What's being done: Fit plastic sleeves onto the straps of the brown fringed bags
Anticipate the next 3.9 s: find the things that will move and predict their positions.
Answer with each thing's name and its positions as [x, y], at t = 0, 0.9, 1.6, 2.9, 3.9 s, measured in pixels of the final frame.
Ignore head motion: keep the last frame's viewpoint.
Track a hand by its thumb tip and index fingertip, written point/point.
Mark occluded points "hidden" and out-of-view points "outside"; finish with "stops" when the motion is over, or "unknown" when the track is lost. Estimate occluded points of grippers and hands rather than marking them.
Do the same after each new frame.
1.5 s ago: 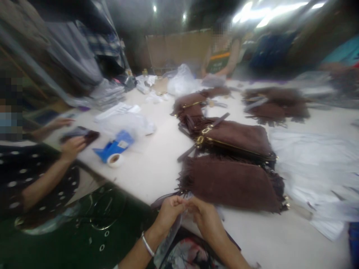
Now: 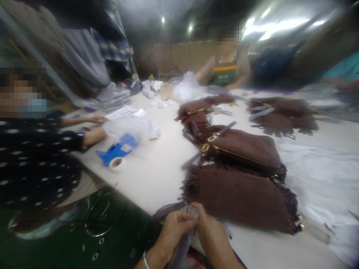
long clear plastic sleeve: [184, 242] [184, 241] [185, 248] [190, 251] [188, 255]
left hand: [196, 222]/[195, 223] [191, 215]/[190, 220] [194, 217]/[192, 218] [190, 219]/[188, 224] [194, 225]/[199, 230]
right hand: [201, 223]/[192, 206] [199, 223]/[191, 211] [197, 227]/[191, 211] [196, 216]/[194, 222] [197, 217]/[196, 225]

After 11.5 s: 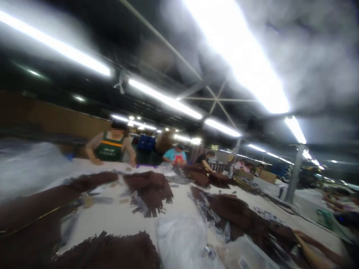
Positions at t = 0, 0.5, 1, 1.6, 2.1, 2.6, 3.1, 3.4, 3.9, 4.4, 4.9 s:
brown fringed bag: [109, 254] outside outside outside outside stops

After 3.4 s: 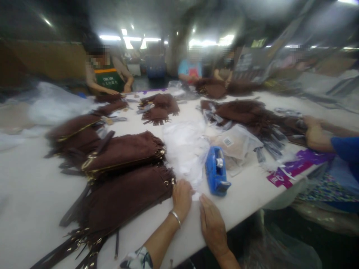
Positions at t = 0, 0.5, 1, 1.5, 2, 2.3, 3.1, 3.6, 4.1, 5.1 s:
small clear plastic sleeve: hidden hidden hidden hidden [188, 195] [182, 199] outside outside outside outside
left hand: [194, 192]/[192, 191] [193, 202]/[195, 191] [194, 201]/[195, 192] [194, 204]/[196, 199] [185, 203]/[187, 207] [178, 203]/[178, 209] [81, 268]/[107, 256] outside outside outside
right hand: [202, 211]/[200, 198] [202, 211]/[200, 198] [202, 211]/[201, 198] [199, 213]/[195, 199] [200, 209]/[201, 197] [194, 206]/[191, 195] [126, 256]/[133, 267] outside outside [72, 258]/[85, 263]

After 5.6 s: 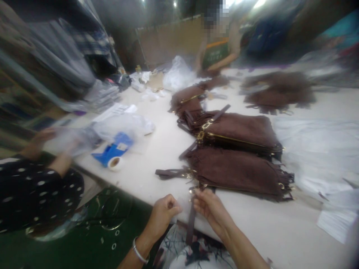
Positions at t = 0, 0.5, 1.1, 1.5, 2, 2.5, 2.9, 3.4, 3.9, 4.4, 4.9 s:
brown fringed bag: [240, 173] [240, 173] [240, 170] [239, 168] [241, 169] [242, 168] [244, 168] [246, 167] [244, 168] stops
small clear plastic sleeve: [183, 208] [186, 205] [190, 204] [190, 208] [197, 207] [199, 198] [202, 196] [205, 199] stops
left hand: [180, 208]/[176, 210] [185, 205]/[182, 207] [187, 205]/[185, 209] [189, 201]/[189, 208] [199, 199]/[198, 205] [195, 195]/[194, 201] [200, 191]/[201, 197] [201, 188]/[203, 191] [205, 188]/[206, 188] [209, 191]/[210, 193] [204, 186]/[207, 190]
right hand: [197, 191]/[199, 194] [198, 190]/[201, 195] [197, 191]/[201, 195] [199, 191]/[204, 200] [202, 191]/[205, 198] [206, 181]/[205, 189] [208, 182]/[204, 189] [210, 193]/[207, 198] [213, 191]/[212, 197] [215, 192]/[211, 189] [213, 193]/[207, 186]

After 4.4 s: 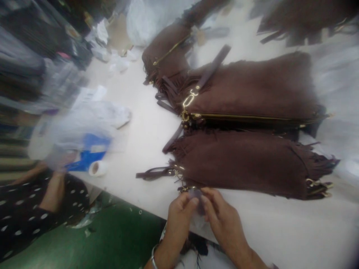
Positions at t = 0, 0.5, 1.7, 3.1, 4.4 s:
brown fringed bag: [247, 164] [246, 163] [245, 171] [238, 175] [242, 172]
small clear plastic sleeve: [197, 207] [195, 211] [194, 219] [196, 221] [193, 214]
left hand: [198, 199]/[201, 197] [191, 193]/[197, 193] [191, 197]/[195, 198] [198, 200]/[198, 205] [193, 199]/[191, 202]
right hand: [206, 199]/[201, 193] [204, 201]/[196, 192] [203, 204]/[199, 199] [203, 212]/[201, 206] [199, 206]/[194, 204]

